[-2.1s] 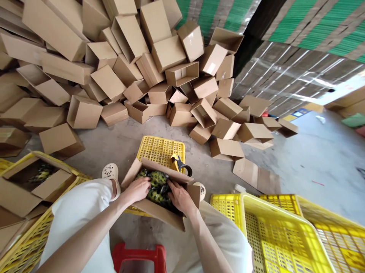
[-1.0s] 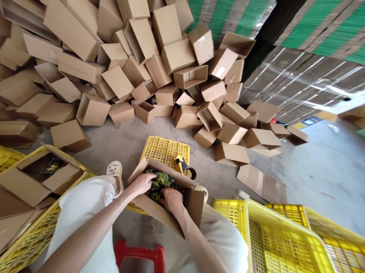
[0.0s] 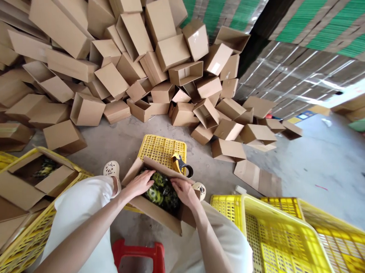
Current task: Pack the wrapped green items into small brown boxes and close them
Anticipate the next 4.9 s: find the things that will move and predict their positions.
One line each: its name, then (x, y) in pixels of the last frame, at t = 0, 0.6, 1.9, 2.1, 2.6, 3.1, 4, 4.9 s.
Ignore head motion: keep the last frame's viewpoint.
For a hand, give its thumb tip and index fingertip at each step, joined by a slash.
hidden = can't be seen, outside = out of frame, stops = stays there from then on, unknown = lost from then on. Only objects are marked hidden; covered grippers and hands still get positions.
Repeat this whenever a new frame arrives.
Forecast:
plastic-wrapped green fruit: (159, 187) (156, 188) (153, 188) (149, 188) (152, 188) (149, 185) (154, 188) (155, 188)
left hand: (152, 180)/(156, 171) (147, 180)/(159, 172) (142, 179)/(151, 175) (142, 179)/(149, 179) (145, 177)/(148, 178) (151, 171)/(150, 173) unknown
right hand: (173, 183)/(169, 180) (166, 186)/(165, 180) (158, 183)/(152, 177) (152, 186)/(151, 180) (156, 182)/(153, 178) (159, 179)/(156, 181) (161, 193)/(158, 182) (164, 191)/(159, 182)

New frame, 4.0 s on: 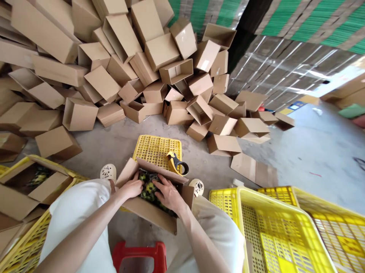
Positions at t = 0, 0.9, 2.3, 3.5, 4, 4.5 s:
plastic-wrapped green fruit: (149, 187) (149, 187) (157, 195) (152, 185) stops
right hand: (156, 191)/(152, 181) (158, 189)/(153, 181) (165, 207)/(162, 198) (184, 216)/(173, 199) (176, 202)/(178, 194) (180, 196)/(178, 196)

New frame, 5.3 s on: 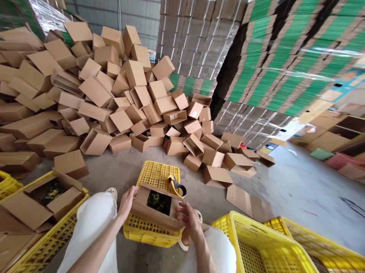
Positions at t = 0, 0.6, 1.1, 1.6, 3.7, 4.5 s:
small brown cardboard box: (158, 206) (165, 207) (164, 213) stops
plastic-wrapped green fruit: (155, 199) (155, 199) (157, 202) (165, 204) (161, 204) (161, 203)
left hand: (135, 187)/(139, 189) (144, 205)/(143, 200) (145, 210)/(151, 201) (162, 209)/(164, 196) (161, 202)/(156, 198) (163, 212)/(158, 196)
right hand: (185, 203)/(178, 206) (186, 207)/(187, 216) (170, 219)/(168, 205) unknown

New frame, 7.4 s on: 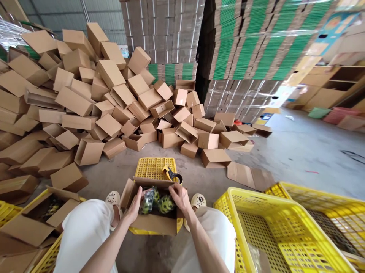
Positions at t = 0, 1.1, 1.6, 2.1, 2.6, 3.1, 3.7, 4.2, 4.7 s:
plastic-wrapped green fruit: (166, 204) (165, 205) (162, 191) (161, 188) (156, 193) (160, 192) (157, 194) (162, 190) (156, 194)
left hand: (139, 187)/(147, 188) (148, 191)/(147, 191) (143, 189)/(143, 186) (143, 196)/(146, 194) (148, 192)/(150, 188) (146, 210)/(150, 203) (144, 183)/(147, 194) (141, 203)/(144, 203) (151, 183)/(151, 187)
right hand: (171, 187)/(171, 192) (161, 198)/(158, 193) (164, 196)/(163, 185) (162, 189)/(163, 186) (157, 194)/(157, 189) (166, 184)/(162, 181) (162, 188)/(161, 190) (169, 184)/(167, 185) (166, 182)/(160, 186)

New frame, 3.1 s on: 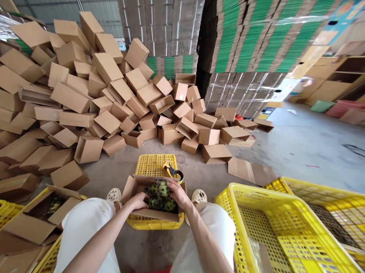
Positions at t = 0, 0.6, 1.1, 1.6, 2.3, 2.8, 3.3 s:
plastic-wrapped green fruit: (161, 190) (158, 192) (163, 188) (157, 192) (160, 200) (159, 198) hidden
left hand: (148, 207)/(151, 200) (145, 181)/(148, 192) (142, 201)/(145, 200) (152, 181)/(152, 185) (152, 195)/(153, 190) (146, 195)/(149, 182) (151, 202)/(154, 190)
right hand: (167, 181)/(163, 179) (163, 186)/(162, 188) (170, 181)/(168, 183) (167, 180)/(161, 184) (162, 202)/(160, 195) (162, 188)/(163, 190) unknown

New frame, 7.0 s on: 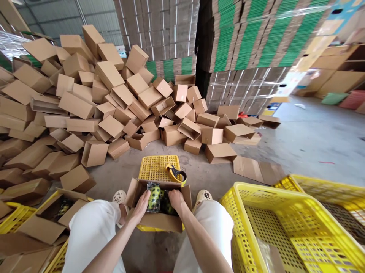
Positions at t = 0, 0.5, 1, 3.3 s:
plastic-wrapped green fruit: (167, 203) (169, 201) (172, 197) (172, 202)
right hand: (170, 198)/(168, 196) (173, 188)/(170, 189) (173, 178)/(172, 182) (180, 174)/(178, 182)

